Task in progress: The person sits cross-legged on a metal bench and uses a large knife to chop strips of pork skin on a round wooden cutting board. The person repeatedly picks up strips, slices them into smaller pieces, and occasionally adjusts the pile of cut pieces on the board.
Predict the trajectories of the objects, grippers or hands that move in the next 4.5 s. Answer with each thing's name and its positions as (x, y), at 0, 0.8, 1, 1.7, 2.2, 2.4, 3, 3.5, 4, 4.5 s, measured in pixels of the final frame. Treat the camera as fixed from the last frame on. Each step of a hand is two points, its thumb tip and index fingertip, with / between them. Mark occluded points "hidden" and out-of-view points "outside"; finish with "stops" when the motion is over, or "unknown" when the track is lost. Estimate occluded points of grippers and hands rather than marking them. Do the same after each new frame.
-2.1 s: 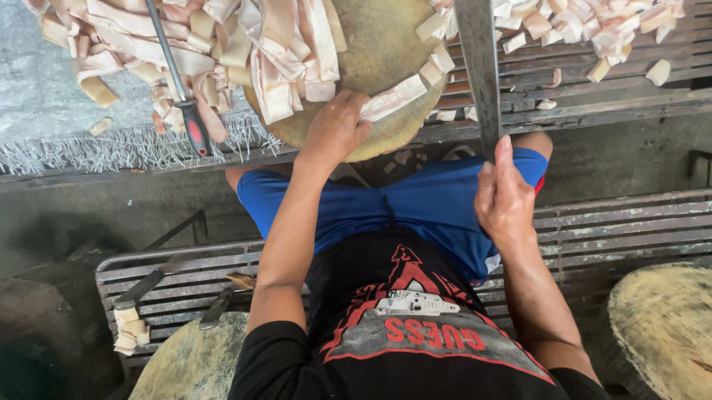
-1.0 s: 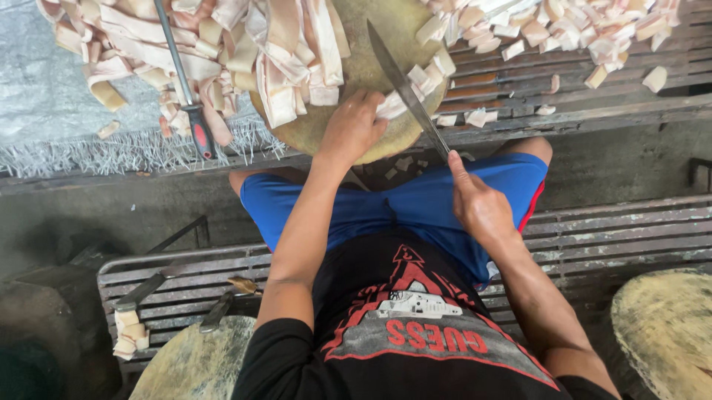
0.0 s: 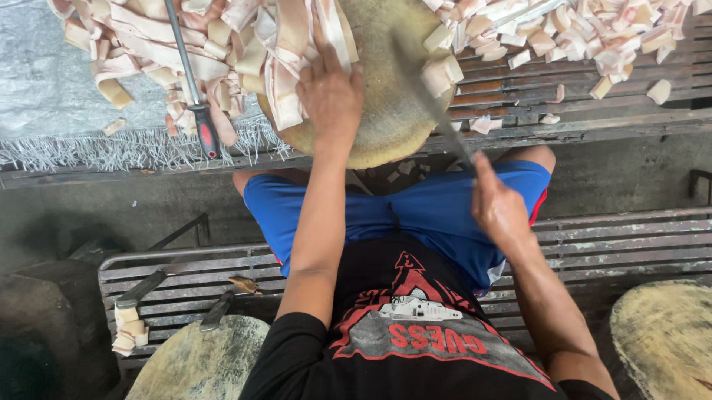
large long-bladed knife: (443, 122) (484, 106) (475, 106) (521, 89) (494, 95) (453, 109) (480, 94) (467, 102) (428, 138) (471, 89)
narrow tan and white pork skin strip: (348, 37) (378, 34) (380, 32) (413, 90) (408, 97) (407, 96) (402, 94) (402, 98) (413, 93) hidden
long wide tan-backed pork skin strip: hidden (339, 31) (339, 31) (339, 31) (339, 31) (339, 31) (339, 31) (339, 31) (339, 31) (330, 11)
left hand: (355, 71)/(323, 44) (390, 79)/(365, 34) (384, 63)/(371, 24) (401, 113)/(403, 80) (391, 112)/(392, 92) (390, 112)/(386, 91) (391, 104)/(388, 89) (393, 108)/(385, 100) (342, 70)/(333, 50) (359, 37)/(324, 9)
right hand: (477, 182)/(482, 151) (488, 156)/(507, 116) (484, 158)/(499, 120) (514, 164)/(545, 137) (496, 171)/(516, 141) (483, 181)/(484, 143) (494, 173)/(512, 142) (481, 180)/(496, 149) (469, 204)/(464, 168) (486, 153)/(495, 115)

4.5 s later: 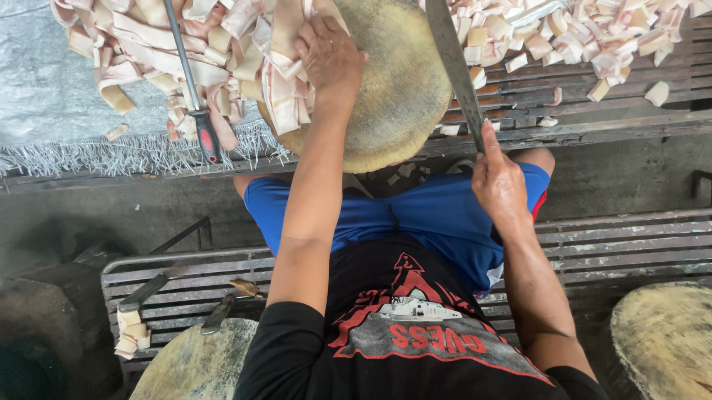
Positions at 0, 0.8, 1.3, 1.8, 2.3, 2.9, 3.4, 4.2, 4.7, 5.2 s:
large long-bladed knife: (466, 98) (481, 101) (441, 123) (449, 123) (493, 95) (471, 114) (477, 104) (442, 127) (446, 119) (485, 92)
long wide tan-backed pork skin strip: (327, 22) (417, 92) (412, 105) (393, 98) (396, 116) (409, 122) (406, 116) (408, 113) (406, 98) hidden
short whitish pork skin strip: hidden hidden (451, 78) (458, 78) (495, 73) (495, 73) (495, 73) (495, 73) (495, 73) hidden
left hand: (356, 47)/(321, 21) (418, 82)/(411, 68) (399, 96)/(392, 86) (394, 100)/(379, 80) (383, 116)/(375, 110) (398, 146)/(387, 114) (393, 136)/(388, 119) (399, 128)/(395, 109) (354, 106)/(334, 69) (365, 98)/(351, 60)
right hand: (482, 161)/(490, 124) (491, 170)/(508, 136) (472, 190)/(471, 153) (484, 192)/(480, 156) (497, 167)/(518, 133) (492, 189)/(504, 157) (495, 184)/(507, 152) (475, 193)/(475, 159) (477, 193)/(480, 159) (502, 154)/(507, 125)

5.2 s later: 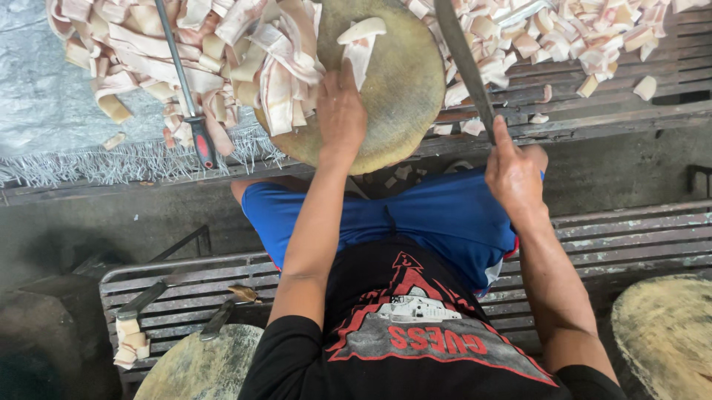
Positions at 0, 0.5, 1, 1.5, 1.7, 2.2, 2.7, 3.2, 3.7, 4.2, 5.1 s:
large long-bladed knife: (476, 89) (481, 101) (435, 122) (430, 121) (463, 101) (467, 102) (463, 102) (461, 112) (425, 148) (465, 104) (476, 94)
wide white pork skin strip with pink marks: (355, 67) (398, 112) (395, 118) (394, 117) (390, 121) (391, 119) (391, 119) (389, 125) (401, 111) hidden hidden
thin curved pork skin sliver: (362, 29) (362, 29) (362, 29) (362, 29) (362, 29) (362, 29) (362, 29) (362, 29) (362, 29) (401, 40) (419, 79)
left hand: (358, 98)/(343, 61) (384, 132)/(390, 105) (373, 137)/(378, 111) (378, 128)/(374, 109) (373, 127)/(369, 113) (374, 126)/(374, 112) (376, 122)/(371, 114) (373, 123)/(366, 112) (330, 34)/(347, 3) (375, 62)/(374, 48) (404, 109)/(401, 79)
right hand: (495, 150)/(499, 120) (493, 164)/(506, 130) (471, 191)/(466, 155) (464, 190)/(462, 154) (487, 179)/(496, 148) (487, 180)/(499, 151) (483, 179)/(495, 151) (480, 194)/(498, 168) (467, 209)/(463, 179) (489, 170)/(494, 137) (493, 169)/(506, 142)

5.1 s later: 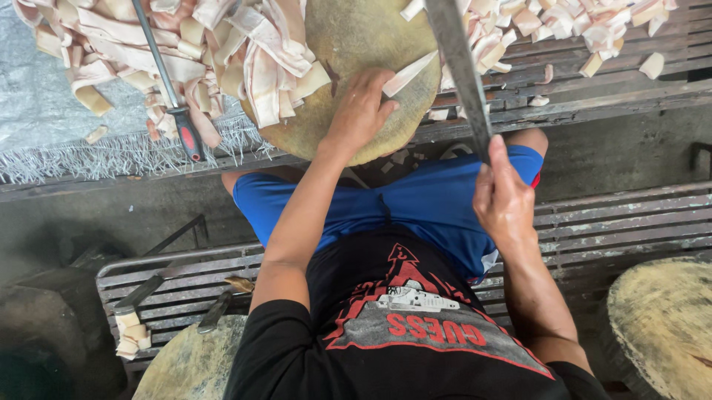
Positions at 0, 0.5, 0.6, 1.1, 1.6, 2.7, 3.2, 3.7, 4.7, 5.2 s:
large long-bladed knife: (467, 89) (445, 106) (426, 128) (562, 49) (550, 63) (432, 109) (436, 110) (432, 109) (441, 96) (466, 80)
thin curved pork skin sliver: (408, 73) (392, 89) (398, 85) hidden hidden hidden hidden hidden hidden hidden
short whitish pork skin strip: hidden hidden hidden hidden (504, 60) (404, 108) (402, 113) (395, 113) hidden hidden
long pink pork skin strip: hidden hidden hidden hidden hidden hidden hidden hidden (280, 25) (320, 16)
left hand: (394, 105)/(389, 74) (363, 101)/(350, 84) (349, 99)/(336, 85) (473, 81)/(470, 69) (489, 60)/(486, 50) (376, 140)/(380, 109) (380, 133)/(382, 114) (383, 131)/(380, 116) (311, 61)/(268, 27) (336, 42)/(315, 4)
right hand: (485, 167)/(499, 138) (479, 180)/(485, 147) (473, 188)/(467, 157) (555, 112)/(583, 73) (541, 116)/(566, 80) (469, 179)/(467, 141) (468, 182)/(467, 145) (466, 176)/(464, 142) (470, 160)/(471, 124) (476, 138)/(488, 99)

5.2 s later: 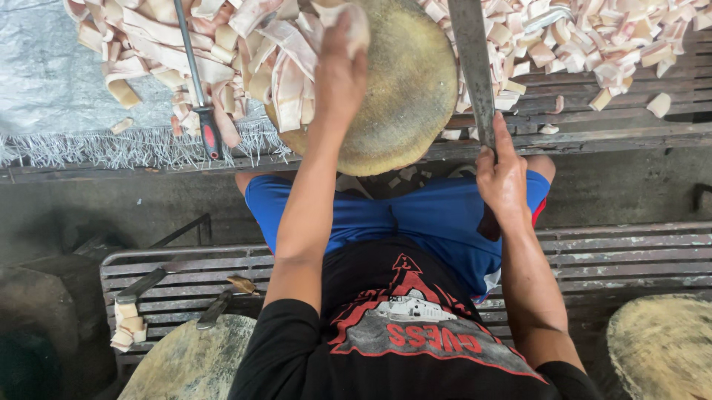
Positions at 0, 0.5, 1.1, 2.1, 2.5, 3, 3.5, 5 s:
large long-bladed knife: (481, 94) (493, 93) (501, 97) (482, 114) (493, 109) (494, 112) (484, 120) (493, 77)
long pink pork skin strip: (347, 24) (423, 113) (406, 122) (407, 116) (400, 121) (406, 117) (400, 121) hidden
left hand: (360, 50)/(343, 13) (373, 134)/(389, 118) (364, 152)/(374, 134) (384, 139)/(393, 120) (380, 148)/(384, 129) (394, 139)/(398, 123) (396, 142)/(393, 126) (327, 53)/(289, 14)
right hand: (487, 150)/(500, 114) (502, 171)/(519, 137) (507, 177)/(526, 147) (487, 181)/(507, 157) (496, 187)/(518, 162) (494, 189)/(519, 166) (489, 197)/(512, 173) (504, 138)/(514, 105)

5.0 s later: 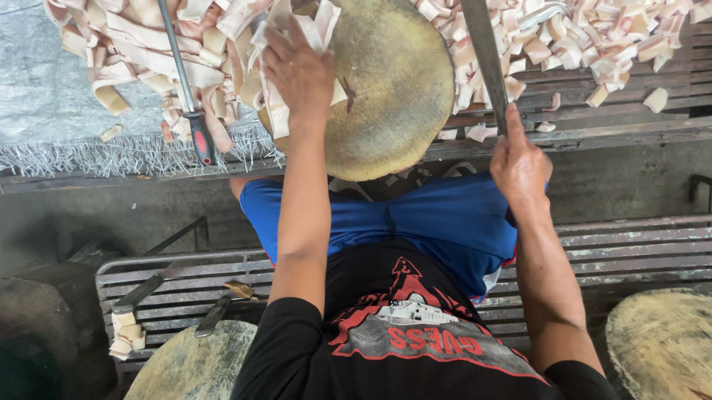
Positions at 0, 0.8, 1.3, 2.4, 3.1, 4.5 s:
large long-bladed knife: (493, 80) (483, 100) (501, 99) (517, 104) (443, 123) (440, 126)
long white pork skin strip: hidden (310, 43) (387, 67) (425, 104) (401, 124) (390, 137)
long narrow white pork skin strip: (326, 22) (330, 23) (368, 51) stops
left hand: (324, 58)/(285, 19) (343, 76)/(313, 56) (381, 77)/(388, 59) (403, 132)/(419, 116) (378, 158)/(372, 136) (377, 159)/(375, 141)
right hand: (505, 142)/(514, 108) (491, 157)/(505, 124) (502, 165)/(521, 129) (517, 180)/(539, 160) (480, 194)/(478, 156) (472, 202)/(476, 168)

